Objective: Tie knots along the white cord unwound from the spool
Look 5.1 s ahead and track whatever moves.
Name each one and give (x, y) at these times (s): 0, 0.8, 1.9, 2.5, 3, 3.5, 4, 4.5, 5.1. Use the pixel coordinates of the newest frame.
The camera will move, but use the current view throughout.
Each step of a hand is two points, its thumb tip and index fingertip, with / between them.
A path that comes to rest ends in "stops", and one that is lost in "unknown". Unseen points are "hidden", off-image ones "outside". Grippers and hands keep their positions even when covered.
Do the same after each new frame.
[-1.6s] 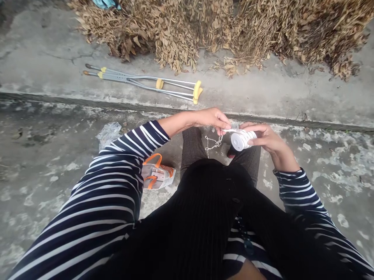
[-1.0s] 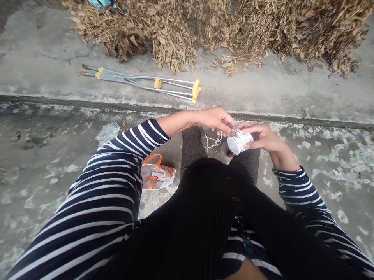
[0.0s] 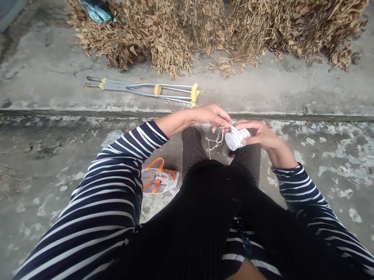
white cord spool: (237, 138) (236, 137) (233, 135) (236, 132) (244, 120) (253, 109) (254, 105) (259, 106) (260, 108)
left hand: (230, 128)/(231, 129) (233, 126)/(232, 128) (228, 128)/(231, 130) (232, 134)/(230, 135) (234, 130)/(230, 134) (245, 120)/(247, 110) (245, 113)/(245, 117) (242, 115)/(242, 115) (247, 112)/(249, 111)
right hand: (240, 144)/(235, 129) (237, 143)/(234, 130) (233, 146)/(231, 128) (232, 142)/(232, 125) (242, 126)/(243, 115) (253, 108)/(252, 108) (256, 100)/(252, 104) (264, 99)/(253, 103) (266, 101)/(253, 103)

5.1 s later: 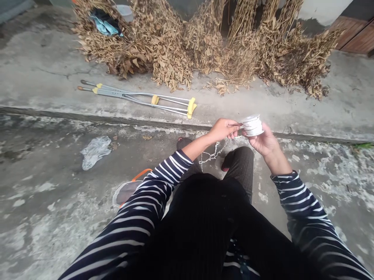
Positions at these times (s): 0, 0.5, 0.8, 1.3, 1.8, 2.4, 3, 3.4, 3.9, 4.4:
white cord spool: (252, 126) (252, 125) (250, 125) (246, 126) (242, 126) (235, 129) (232, 130) (237, 130) (232, 133) (233, 136)
left hand: (241, 129)/(243, 128) (242, 129)/(242, 131) (236, 130)/(238, 133) (229, 136)/(234, 135) (223, 137)/(227, 139) (223, 139)/(227, 141) (227, 137)/(229, 139) (230, 137)/(233, 141) (226, 139)/(227, 143) (229, 139)/(229, 144)
right hand: (258, 120)/(246, 121) (258, 120)/(247, 120) (255, 121)/(247, 121) (249, 125)/(247, 123) (239, 127)/(241, 120) (231, 133)/(234, 122) (230, 136)/(230, 125) (233, 134)/(236, 122) (231, 140)/(229, 127) (228, 140)/(231, 129)

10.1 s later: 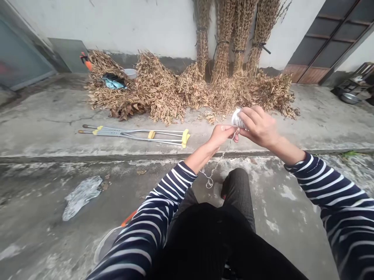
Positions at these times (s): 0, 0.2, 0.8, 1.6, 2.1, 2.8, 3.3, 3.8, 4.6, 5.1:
white cord spool: (239, 119) (237, 121) (239, 125) (234, 130) (239, 130) (228, 153) (224, 160) (226, 162) (232, 158) (233, 155)
knotted white cord: (215, 167) (214, 169) (215, 166) (215, 172) (214, 175) (205, 163) (203, 170) (204, 173) (206, 178) (204, 177)
left hand: (240, 127)/(238, 135) (235, 135)/(237, 138) (234, 138)/(236, 140) (232, 143)/(233, 147) (227, 158)/(228, 161) (221, 141)/(222, 143) (220, 142)/(222, 144) (211, 151)/(213, 152) (228, 153)/(230, 152) (226, 154)/(230, 151)
right hand: (236, 129)/(235, 115) (235, 129)/(234, 116) (237, 130)/(238, 117) (234, 135)/(231, 124) (238, 135)/(236, 125) (226, 157)/(225, 148) (224, 163)/(220, 157) (226, 167)/(225, 158) (234, 155)/(230, 153) (235, 153)/(231, 150)

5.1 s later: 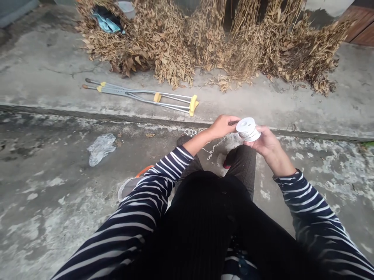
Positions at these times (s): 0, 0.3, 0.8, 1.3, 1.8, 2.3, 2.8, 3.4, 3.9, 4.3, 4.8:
white cord spool: (248, 130) (249, 128) (243, 128) (249, 121) (241, 121) (237, 121) (234, 123) (234, 124) (233, 120) (234, 118) (236, 118)
knotted white cord: (212, 149) (214, 151) (215, 150) (213, 149) (213, 151) (214, 147) (214, 149) (218, 148) (218, 145) (203, 139) (204, 139)
left hand: (239, 127)/(244, 125) (241, 122)/(244, 121) (234, 123)/(238, 124) (230, 131)/(235, 133) (229, 133)/(233, 134) (230, 131)/(231, 134) (229, 131)/(229, 136) (231, 130)/(230, 135) (232, 129)/(231, 134) (231, 126)/(234, 124) (232, 129)/(233, 131)
right hand: (251, 128)/(245, 124) (252, 126)/(246, 121) (247, 126)/(241, 121) (252, 120)/(251, 115) (238, 122)/(241, 115) (234, 125)/(236, 117) (231, 131)/(229, 123) (233, 131)/(229, 124) (234, 128)/(230, 121) (233, 125)/(231, 117) (235, 125)/(233, 118)

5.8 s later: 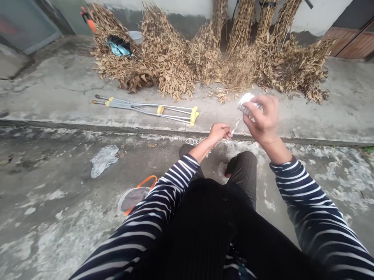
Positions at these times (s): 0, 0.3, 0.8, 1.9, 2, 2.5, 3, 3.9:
white cord spool: (248, 105) (251, 101) (256, 106) (249, 116) (244, 119) (233, 127) (232, 128) (253, 125)
knotted white cord: (231, 134) (210, 147) (227, 144) (214, 156) (214, 155) (218, 152) (219, 152) (221, 133)
left hand: (229, 130)/(231, 132) (233, 118)/(234, 111) (250, 111)/(249, 116) (236, 131)/(238, 131) (234, 132)/(236, 134) (228, 135)/(230, 137) (231, 134)/(231, 139) (213, 132)/(213, 131)
right hand: (246, 112)/(241, 106) (250, 108)/(248, 102) (249, 110)/(256, 100) (241, 120)/(247, 111) (240, 122)/(244, 114) (232, 133)/(229, 126) (228, 136)/(227, 126) (249, 126)/(251, 123)

